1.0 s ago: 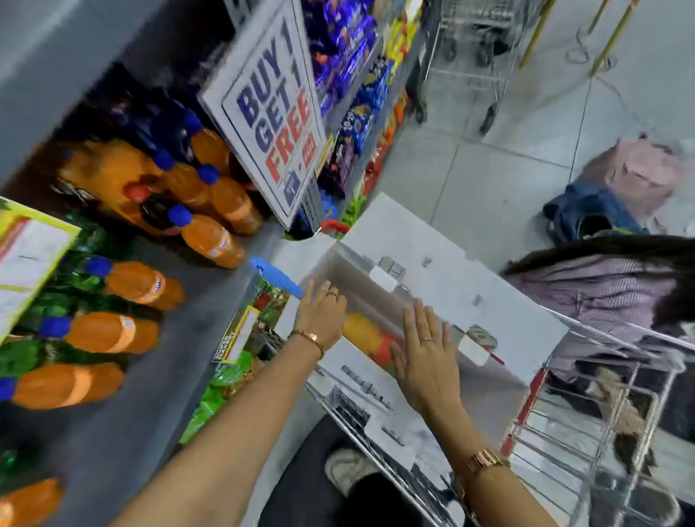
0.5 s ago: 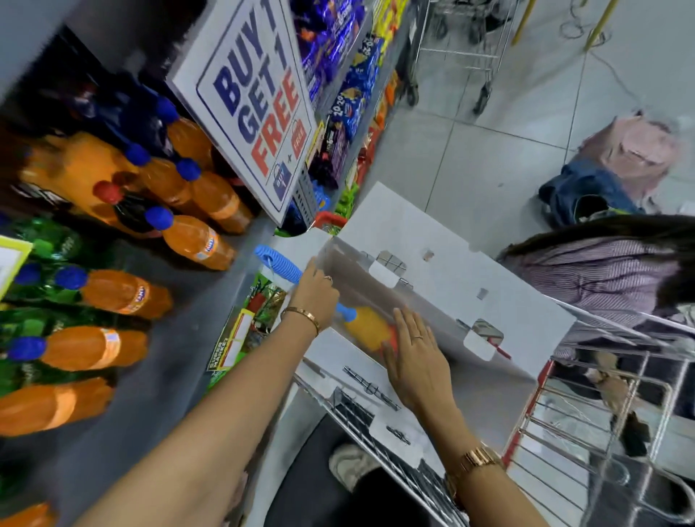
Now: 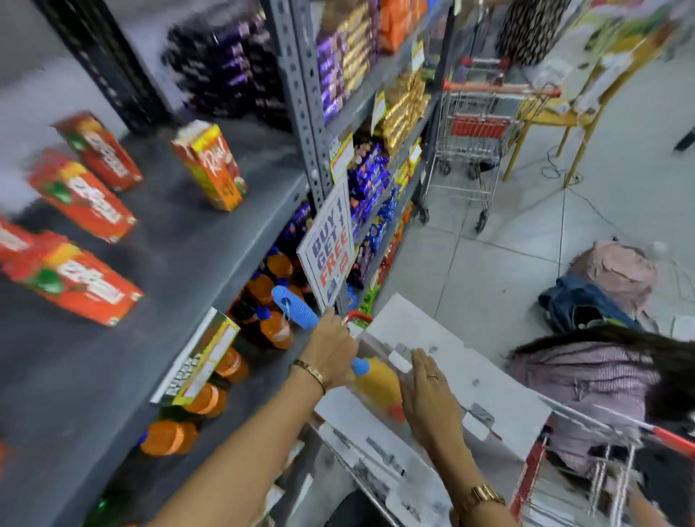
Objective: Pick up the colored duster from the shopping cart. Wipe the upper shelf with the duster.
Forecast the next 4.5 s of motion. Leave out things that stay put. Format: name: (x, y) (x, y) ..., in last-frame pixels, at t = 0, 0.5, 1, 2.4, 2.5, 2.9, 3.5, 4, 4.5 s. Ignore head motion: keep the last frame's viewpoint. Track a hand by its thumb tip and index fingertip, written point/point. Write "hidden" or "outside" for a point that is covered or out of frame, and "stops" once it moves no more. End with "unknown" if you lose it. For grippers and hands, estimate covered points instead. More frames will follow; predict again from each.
left hand: (348, 355)/(336, 359) (227, 270)/(161, 251) unknown
right hand: (404, 375)/(418, 349) (394, 275)/(410, 282) unknown

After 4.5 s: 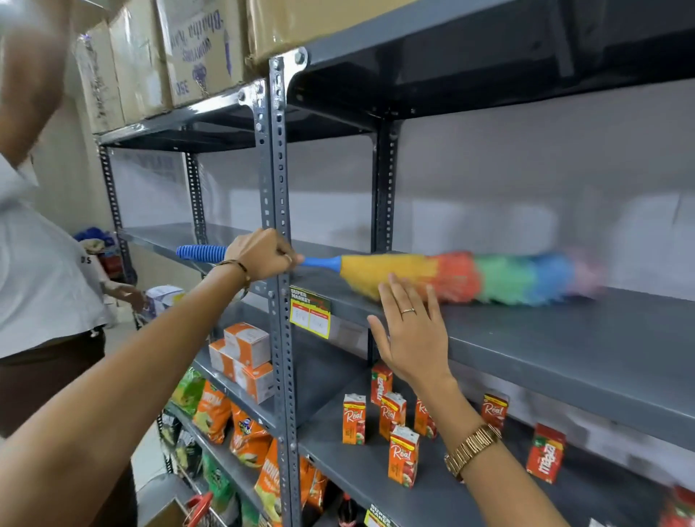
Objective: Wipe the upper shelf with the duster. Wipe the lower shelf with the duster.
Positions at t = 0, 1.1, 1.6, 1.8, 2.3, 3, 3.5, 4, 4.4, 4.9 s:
rainbow duster with blue handle: (375, 272) (358, 280) (436, 268) (498, 309) outside outside outside outside outside outside
left hand: (294, 257)/(287, 265) (289, 261)/(280, 267) (374, 256)/(365, 263) (417, 269)/(407, 277) (584, 273)/(565, 278) outside outside outside outside/(664, 311) outside
right hand: (372, 313)/(386, 290) (377, 315)/(388, 294) (452, 333)/(463, 319) (514, 345)/(529, 332) outside outside outside outside outside unknown

